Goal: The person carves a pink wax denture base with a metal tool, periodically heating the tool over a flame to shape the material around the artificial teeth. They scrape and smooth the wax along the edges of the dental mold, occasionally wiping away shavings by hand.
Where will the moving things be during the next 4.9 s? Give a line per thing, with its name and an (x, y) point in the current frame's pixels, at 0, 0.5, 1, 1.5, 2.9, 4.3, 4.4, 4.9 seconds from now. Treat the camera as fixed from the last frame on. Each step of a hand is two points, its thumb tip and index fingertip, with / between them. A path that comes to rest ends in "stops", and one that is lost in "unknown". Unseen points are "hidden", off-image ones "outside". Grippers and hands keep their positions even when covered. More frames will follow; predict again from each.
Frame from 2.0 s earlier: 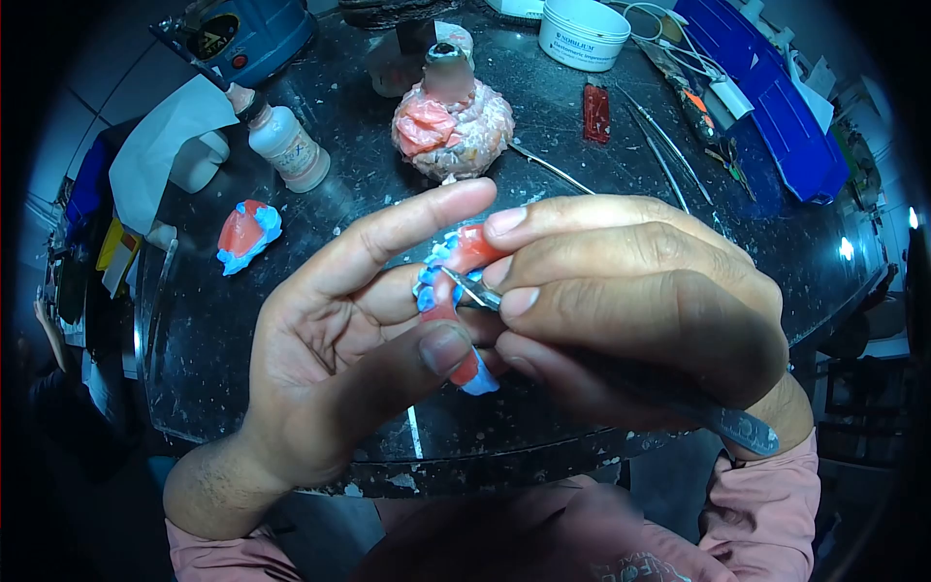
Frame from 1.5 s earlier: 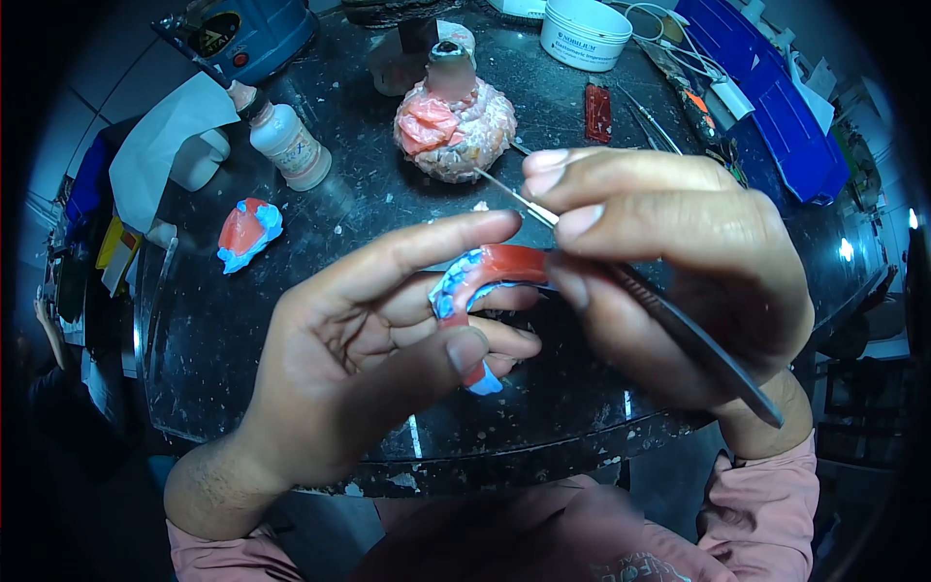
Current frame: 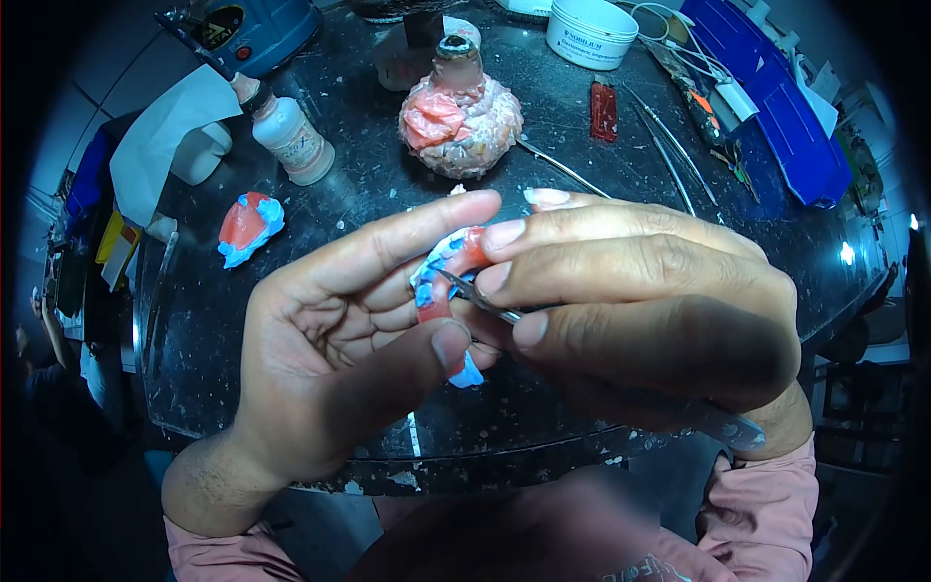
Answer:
horseshoe-shaped blue dental cast with pink wax: (441, 281) (443, 283) (445, 282) (447, 283) (447, 277) (445, 276) (444, 265) (451, 260)
flat-handled steel scalpel: (596, 358) (601, 361) (606, 360) (608, 362) (599, 374) (633, 335) (619, 321) (626, 337)
left hand: (485, 332)/(467, 206) (487, 325)/(464, 204) (488, 328)/(465, 205) (486, 318)/(464, 203) (480, 326)/(464, 204) (472, 324)/(435, 193) (474, 315)/(441, 185) (501, 321)/(460, 190)
right hand: (524, 354)/(535, 342) (531, 349)/(531, 340) (531, 354)/(537, 345) (538, 336)/(542, 337) (534, 350)/(523, 322) (535, 365)/(542, 314) (533, 349)/(561, 300) (533, 355)/(557, 302)

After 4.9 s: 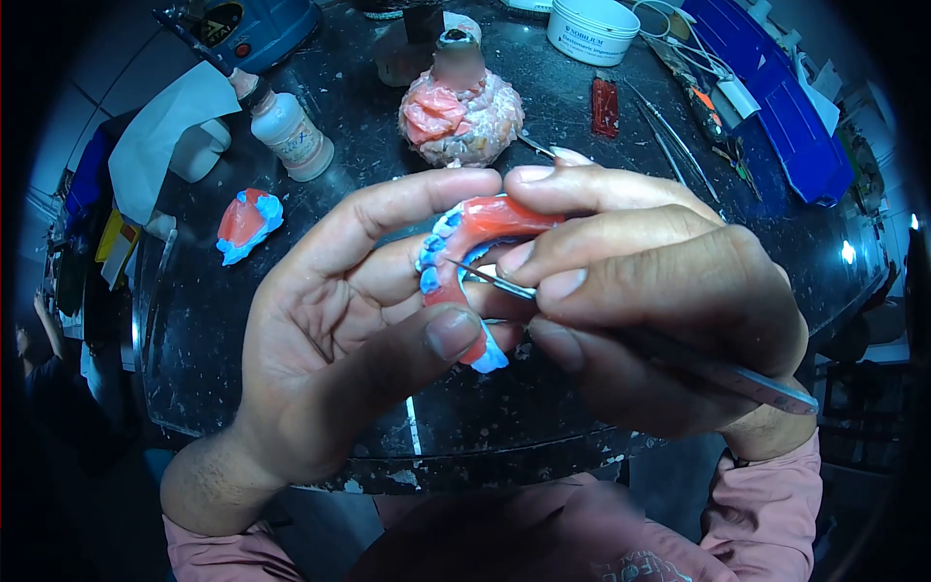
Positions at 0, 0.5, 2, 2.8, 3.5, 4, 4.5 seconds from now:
horseshoe-shaped blue dental cast with pink wax: (452, 255) (454, 255) (454, 254) (455, 252) (453, 251) (436, 231) (389, 286)
flat-handled steel scalpel: (633, 333) (630, 354) (633, 356) (637, 348) (635, 335) (771, 299) (710, 244)
left hand: (504, 316)/(461, 185) (515, 327)/(461, 182) (499, 322)/(459, 184) (501, 314)/(466, 184) (489, 313)/(459, 182) (432, 239)/(447, 180) (282, 172)/(427, 295)
right hand: (537, 352)/(562, 298) (526, 344)/(560, 303) (509, 335)/(535, 294) (523, 338)/(543, 300) (529, 347)/(548, 294) (694, 212)/(610, 91) (780, 163)/(612, 128)

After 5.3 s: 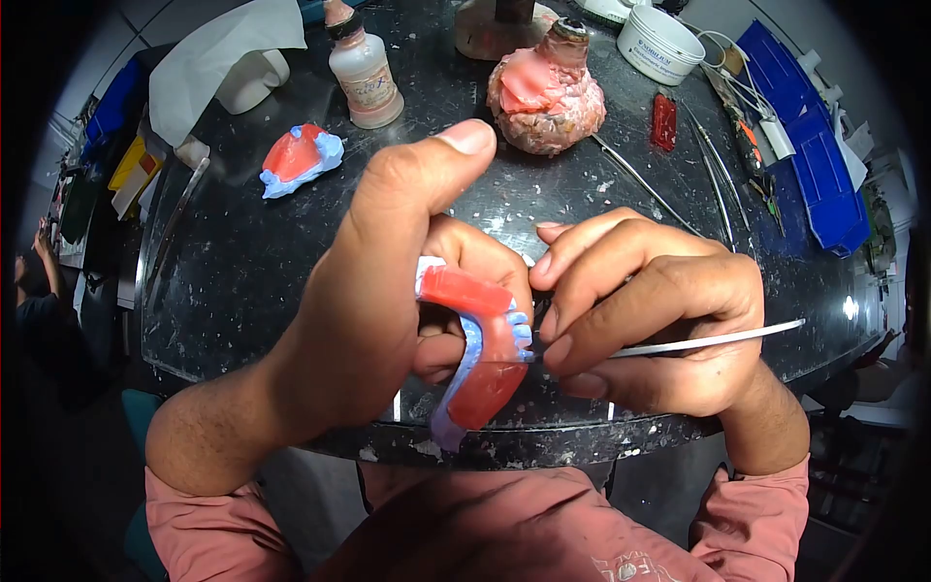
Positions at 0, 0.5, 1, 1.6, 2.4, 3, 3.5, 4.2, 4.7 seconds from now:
horseshoe-shaped blue dental cast with pink wax: (493, 333) (494, 332) (490, 333) (493, 347) (510, 272) (545, 232) (557, 246) (559, 242) (550, 245)
flat-handled steel scalpel: (647, 349) (653, 339) (648, 362) (659, 359) (755, 347) (671, 350) (663, 381) (640, 381) (648, 379)
left hand: (404, 115)/(495, 341) (418, 154)/(484, 284) (440, 197)/(481, 224) (488, 244)/(503, 147) (461, 132)/(528, 278) (584, 276)/(565, 210) (619, 300)/(571, 201) (563, 275)/(571, 210) (549, 265)/(549, 219)
right hand: (575, 394)/(578, 362) (570, 376)/(577, 346) (574, 396)/(574, 367) (586, 394)/(582, 365) (680, 306)/(616, 214) (613, 359)/(653, 342) (595, 377)/(617, 355) (572, 334)/(568, 336) (591, 356)/(598, 333)

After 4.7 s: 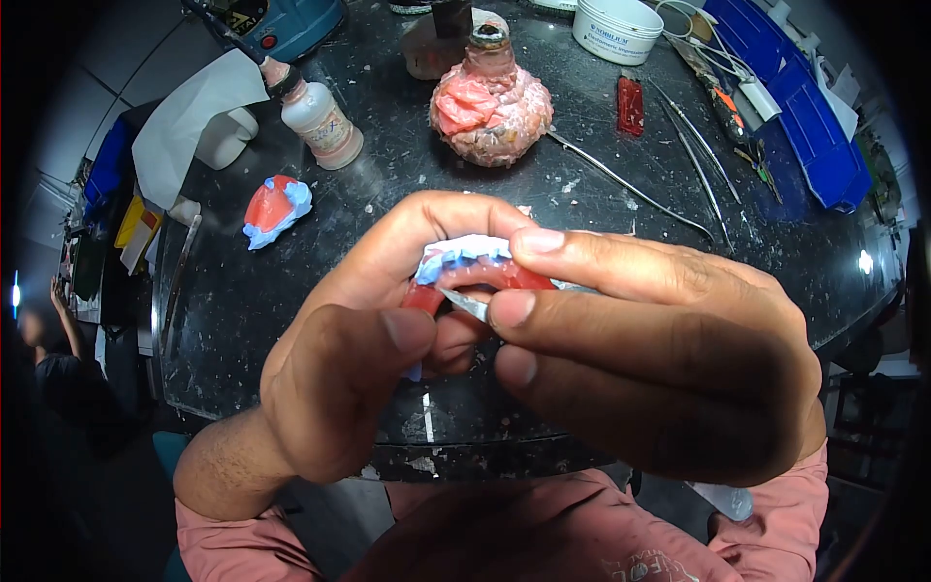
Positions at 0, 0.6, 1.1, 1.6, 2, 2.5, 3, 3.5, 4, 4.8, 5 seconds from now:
horseshoe-shaped blue dental cast with pink wax: (468, 269) (471, 279) (466, 241) (478, 249) (434, 223) (442, 226) (434, 269) (451, 313) (446, 312) (449, 325) (446, 322)
flat-handled steel scalpel: (594, 393) (599, 397) (726, 410) (724, 309) (708, 227) (663, 282) (645, 316) (631, 327) (633, 357) (627, 341) (628, 336)
left hand: (421, 305)/(488, 235) (419, 314)/(497, 253) (418, 264)/(497, 204) (423, 234)/(499, 211) (349, 175)/(496, 214) (357, 163)/(455, 291) (344, 184)/(482, 295) (367, 215)/(455, 334) (352, 217)/(453, 320) (362, 231)/(455, 338) (366, 230)/(455, 338)
right hand: (537, 371)/(523, 353) (551, 363)/(529, 357) (620, 252)/(573, 137) (661, 202)/(600, 100) (768, 204)/(670, 108) (587, 311)/(584, 256) (559, 359)/(568, 324) (537, 376)/(549, 346) (546, 406)/(543, 385) (531, 383)/(531, 356) (537, 375)/(532, 349)

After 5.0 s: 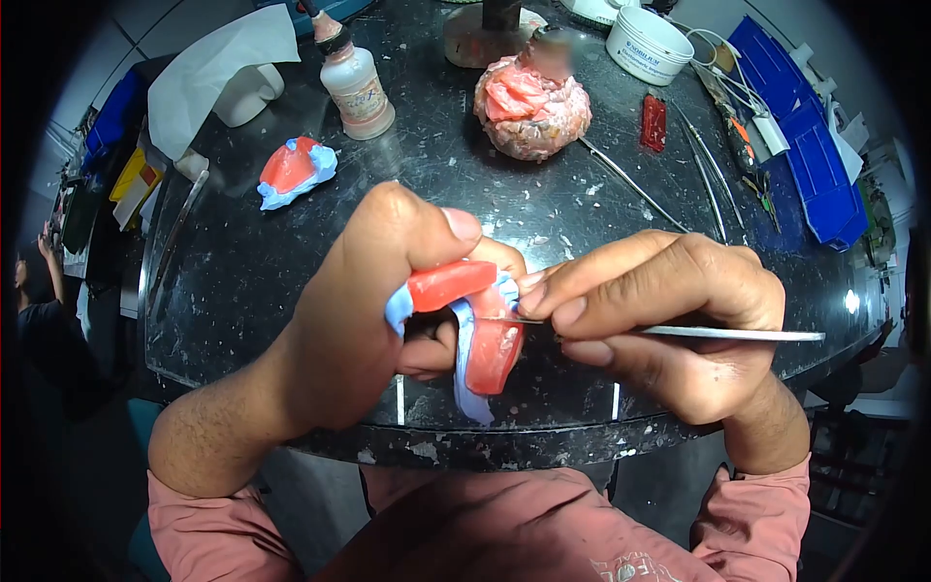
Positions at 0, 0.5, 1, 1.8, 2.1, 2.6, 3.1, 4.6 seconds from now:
horseshoe-shaped blue dental cast with pink wax: (487, 300) (486, 295) (480, 254) (460, 172) (478, 163) (433, 146) (439, 181) (482, 301)
flat-handled steel scalpel: (655, 330) (653, 344) (693, 300) (634, 313) (634, 313) (634, 313) (634, 313) hidden
slim dark metal wax spatula: (707, 178) (707, 178) (707, 178) (707, 178) (760, 204) (774, 191) (671, 174) (671, 174)
double-ended silver wax carver: (717, 163) (717, 163) (717, 163) (717, 163) (717, 163) (717, 163) (732, 164) (612, 391)
left hand: (422, 195)/(487, 319) (420, 206)/(484, 285) (392, 145)/(487, 283) (522, 262)/(538, 182) (426, 123)/(517, 205) (300, 74)/(492, 190) (345, 87)/(509, 223) (450, 223)/(512, 289)
right hand: (573, 360)/(580, 331) (562, 371)/(569, 351) (659, 335)/(674, 270) (739, 185)/(739, 190) (723, 196)/(738, 206) (744, 178)/(730, 197) (735, 161)/(740, 163) (541, 377)/(532, 374)

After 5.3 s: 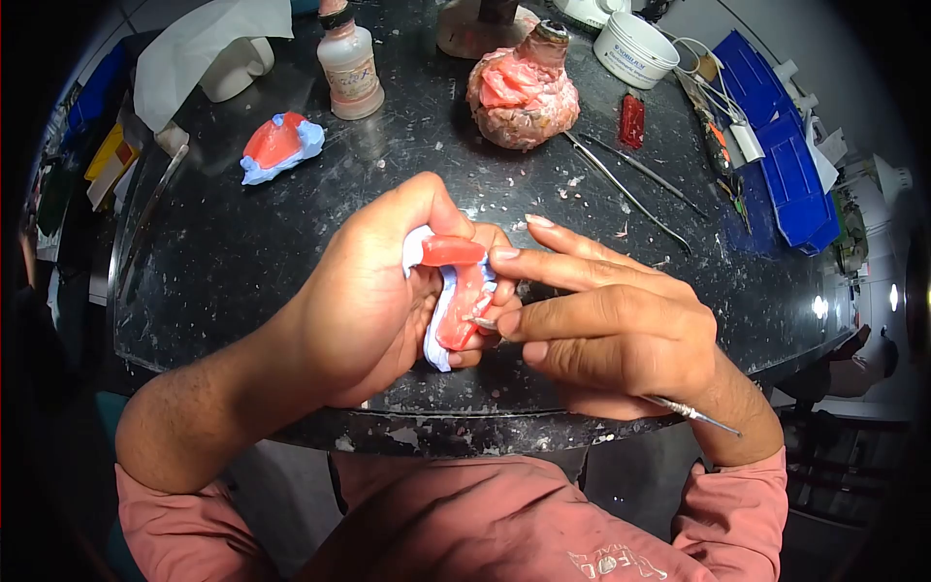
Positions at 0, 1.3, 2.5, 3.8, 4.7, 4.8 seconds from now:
double-ended silver wax carver: (607, 378) (584, 383) (604, 355) (608, 357) (599, 376) (593, 365)
left hand: (446, 212)/(524, 273) (448, 212)/(501, 276) (466, 214)/(502, 282) (469, 210)/(492, 298) (460, 214)/(506, 294) (457, 213)/(499, 291)
right hand: (535, 352)/(530, 350) (517, 345)/(513, 349) (539, 341)/(531, 326) (527, 352)/(514, 321) (517, 341)/(519, 330) (517, 347)/(513, 323)

